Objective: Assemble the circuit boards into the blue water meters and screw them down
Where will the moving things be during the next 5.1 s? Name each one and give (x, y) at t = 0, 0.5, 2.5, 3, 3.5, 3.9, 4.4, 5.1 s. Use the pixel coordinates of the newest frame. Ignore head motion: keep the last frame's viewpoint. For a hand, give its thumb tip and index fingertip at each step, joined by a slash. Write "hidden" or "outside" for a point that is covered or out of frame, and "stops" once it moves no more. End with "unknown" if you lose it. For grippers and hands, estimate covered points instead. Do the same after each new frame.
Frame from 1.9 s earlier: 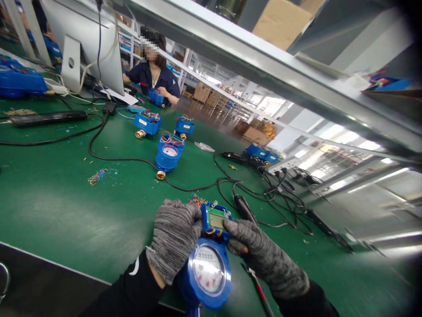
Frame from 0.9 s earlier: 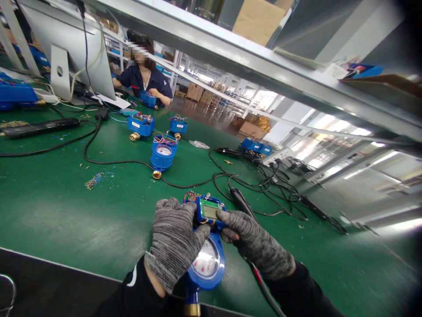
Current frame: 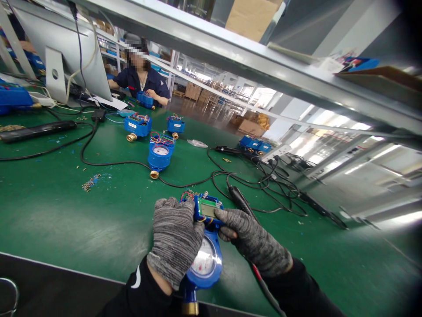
left hand: (195, 218)/(190, 207) (194, 224)/(192, 205) (189, 228)/(194, 219) (194, 229)/(197, 222) (194, 218)/(189, 222) (190, 217)/(187, 208) (195, 218)/(191, 212) (192, 217)/(191, 213)

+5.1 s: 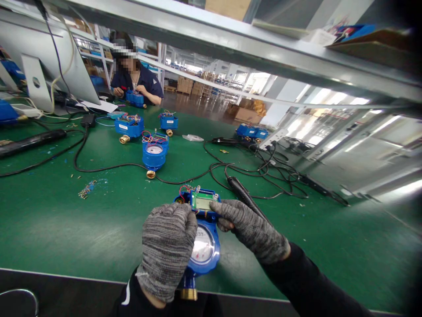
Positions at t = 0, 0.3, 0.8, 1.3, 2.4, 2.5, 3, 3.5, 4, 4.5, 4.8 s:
left hand: (190, 213)/(188, 209) (186, 217)/(186, 211) (186, 215)/(185, 213) (188, 213)/(187, 214) (207, 214)/(195, 174) (209, 213)/(201, 178) (206, 215)/(205, 183) (203, 216)/(207, 188) (211, 215)/(206, 187) (210, 218)/(208, 188) (208, 218)/(204, 188)
right hand: (216, 205)/(223, 224) (216, 204)/(219, 220) (215, 204)/(219, 221) (216, 203)/(220, 221) (216, 204)/(217, 218) (217, 204)/(218, 218) (217, 204)/(220, 217) (219, 204)/(220, 217) (218, 203)/(220, 216) (218, 202)/(220, 222) (229, 200)/(228, 192)

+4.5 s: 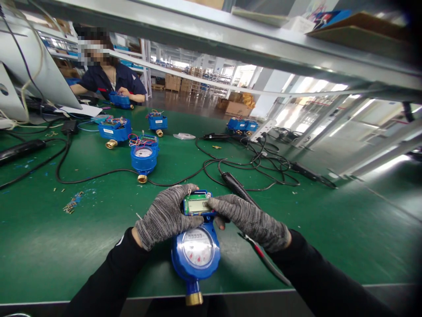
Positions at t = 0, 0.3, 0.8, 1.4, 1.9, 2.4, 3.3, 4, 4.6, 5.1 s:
left hand: (204, 220)/(201, 189) (202, 220)/(197, 189) (204, 220)/(192, 183) (196, 242)/(190, 179) (176, 238)/(181, 213) (187, 229)/(193, 210) (172, 204)/(174, 204) (188, 226)/(182, 203) (188, 226)/(186, 205) (175, 210)/(173, 193)
right hand: (211, 203)/(214, 223) (222, 199)/(221, 190) (191, 221)/(191, 182) (187, 230)/(187, 191) (190, 223)/(192, 192) (188, 222)/(188, 192) stops

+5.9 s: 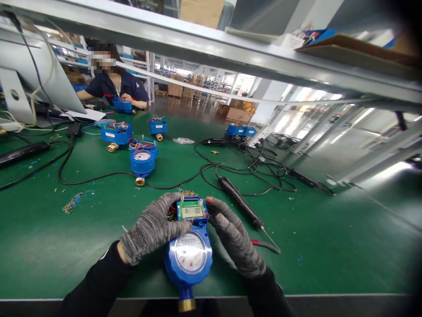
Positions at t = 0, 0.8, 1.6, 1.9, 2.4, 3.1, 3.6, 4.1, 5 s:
left hand: (193, 225)/(188, 197) (192, 224)/(187, 198) (193, 224)/(188, 200) (194, 224)/(189, 201) (196, 224)/(192, 201) (195, 229)/(190, 202) (198, 232)/(193, 201) (199, 223)/(189, 199) (175, 236)/(192, 219)
right hand: (218, 215)/(211, 198) (209, 213)/(201, 198) (210, 216)/(205, 199) (211, 216)/(207, 201) (213, 214)/(208, 200) (212, 214)/(205, 196) (205, 215)/(200, 196) (202, 216)/(199, 195) (200, 217)/(197, 196)

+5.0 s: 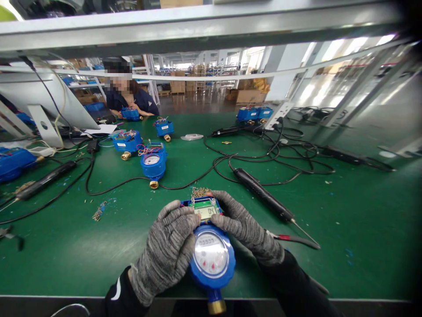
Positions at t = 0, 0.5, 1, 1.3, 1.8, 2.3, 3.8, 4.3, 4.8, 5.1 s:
blue water meter with brass fitting: (212, 252) (213, 254) (205, 246) (207, 246) (206, 245) (214, 257) (207, 260) (202, 262) stops
green circuit board with LCD: (205, 210) (206, 216) (204, 216) (206, 218) (202, 215) (207, 216) (205, 219) (201, 222) stops
black electric screwdriver: (263, 194) (263, 194) (263, 194) (263, 194) (263, 194) (263, 194) (263, 194) (259, 190) (286, 169) (317, 145)
left hand: (190, 239)/(205, 220) (210, 263)/(207, 233) (178, 221)/(175, 206) (177, 219)/(181, 215) (188, 240)/(190, 219) (196, 240)/(202, 220) (197, 236)/(209, 224) (194, 243)/(206, 229) (197, 242)/(207, 228) (195, 238)/(205, 225)
right hand: (214, 217)/(208, 195) (208, 230)/(204, 200) (206, 233)/(203, 204) (210, 233)/(207, 204) (204, 230)/(202, 203) (229, 207)/(218, 195) unknown

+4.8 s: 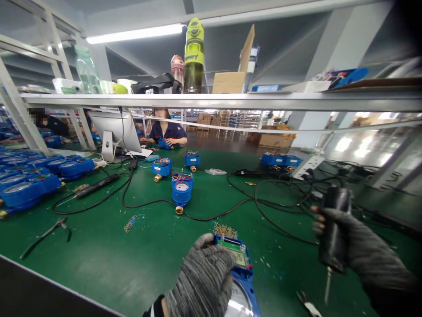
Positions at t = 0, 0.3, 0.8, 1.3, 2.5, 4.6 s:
blue water meter with brass fitting: (236, 292) (237, 294) (240, 288) (240, 279) (239, 281) (237, 295)
black electric screwdriver: (320, 225) (349, 207) (310, 201) (266, 192) (368, 218) (333, 216)
left hand: (230, 274)/(240, 262) (229, 268)/(239, 258) (230, 270)/(236, 255) (232, 269)/(238, 257) (238, 270)/(238, 250) (240, 269)/(240, 253)

